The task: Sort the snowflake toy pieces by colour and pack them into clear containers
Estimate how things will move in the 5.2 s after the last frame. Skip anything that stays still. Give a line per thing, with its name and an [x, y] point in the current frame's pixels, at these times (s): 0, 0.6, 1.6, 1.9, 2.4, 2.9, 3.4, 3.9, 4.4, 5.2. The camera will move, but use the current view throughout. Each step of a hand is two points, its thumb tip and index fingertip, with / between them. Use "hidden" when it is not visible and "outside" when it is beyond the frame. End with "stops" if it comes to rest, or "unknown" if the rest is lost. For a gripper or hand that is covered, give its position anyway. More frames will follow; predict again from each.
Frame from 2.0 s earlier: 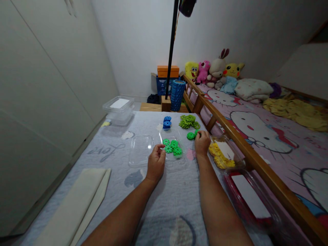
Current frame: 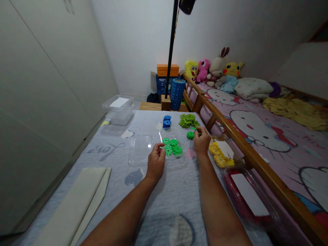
green snowflake piece: hidden [194, 134] [183, 133] hidden hidden hidden hidden hidden hidden hidden
left hand: [164, 149]/[165, 146] [164, 149]/[163, 144] [164, 149]/[163, 145] [163, 149]/[163, 145] [160, 147]/[162, 146] [160, 148]/[159, 145] [177, 162]/[181, 160] [179, 166]/[181, 170] [178, 164]/[179, 165] [175, 163]/[177, 165]
right hand: [196, 131]/[194, 130] [195, 137]/[194, 128] [185, 132]/[184, 132] [186, 135]/[183, 133] [190, 139]/[186, 134] [191, 139]/[188, 133] [190, 138]/[191, 135] [190, 139]/[193, 134] [190, 139]/[189, 138] [188, 140]/[191, 140]

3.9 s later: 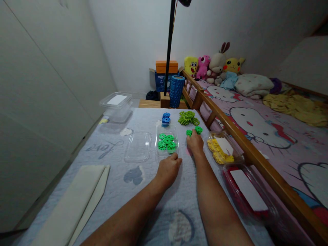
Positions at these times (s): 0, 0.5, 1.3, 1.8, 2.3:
right hand: [190, 136]/[192, 131] [189, 136]/[188, 135] [187, 137]/[191, 137] [192, 129]/[192, 129] [190, 141]/[192, 139]

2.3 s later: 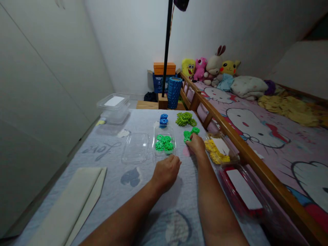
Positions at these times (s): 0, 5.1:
left hand: [179, 162]/[178, 166] [157, 146]/[154, 141]
right hand: [188, 142]/[190, 140] [177, 130]/[176, 128]

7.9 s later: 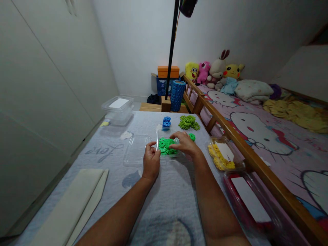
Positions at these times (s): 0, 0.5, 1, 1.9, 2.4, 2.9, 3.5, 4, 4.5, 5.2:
green snowflake piece: hidden hidden hidden hidden hidden hidden hidden [192, 137] [174, 136] hidden
right hand: [171, 145]/[170, 140] [190, 137]/[192, 134] [187, 134]/[188, 128] [195, 135]/[191, 130] [192, 132]/[196, 132] [193, 128]/[194, 129] [186, 134]/[183, 132] [190, 138]/[193, 136] [174, 140]/[174, 132] [190, 138]/[194, 137]

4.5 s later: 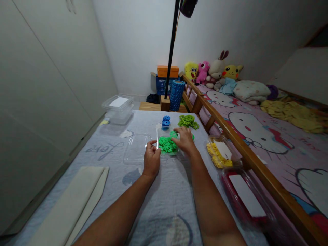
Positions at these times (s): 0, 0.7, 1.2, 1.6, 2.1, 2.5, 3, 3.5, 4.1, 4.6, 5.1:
green snowflake piece: hidden [191, 136] [191, 135] [176, 134] hidden hidden hidden hidden hidden hidden hidden
green snowflake piece: hidden hidden hidden hidden hidden hidden hidden hidden [192, 136] [184, 133] hidden
right hand: [173, 138]/[173, 130] [189, 137]/[193, 136] [192, 136]/[192, 134] [178, 133]/[178, 131] [189, 135]/[192, 131] [189, 137]/[193, 134] [191, 135]/[189, 136] [179, 133]/[176, 133] [191, 136]/[193, 133] [185, 131]/[185, 130] [182, 134]/[179, 131]

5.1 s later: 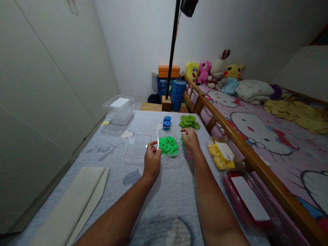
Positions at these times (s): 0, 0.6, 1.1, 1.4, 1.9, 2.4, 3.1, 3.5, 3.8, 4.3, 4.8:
green snowflake piece: hidden [192, 136] [180, 133] hidden hidden hidden hidden hidden hidden hidden hidden
green snowflake piece: hidden hidden hidden hidden [192, 137] [185, 133] hidden hidden hidden hidden hidden
green snowflake piece: hidden hidden hidden hidden hidden hidden hidden [192, 137] [193, 136] [191, 138] [173, 140]
right hand: [182, 134]/[179, 132] [192, 137]/[194, 134] [181, 131]/[182, 129] [175, 134]/[174, 132] [191, 137]/[194, 136] [186, 131]/[186, 131] [192, 135]/[191, 133] [191, 138]/[193, 136] [193, 138]/[195, 136] [192, 135]/[193, 136] [174, 135]/[174, 134]

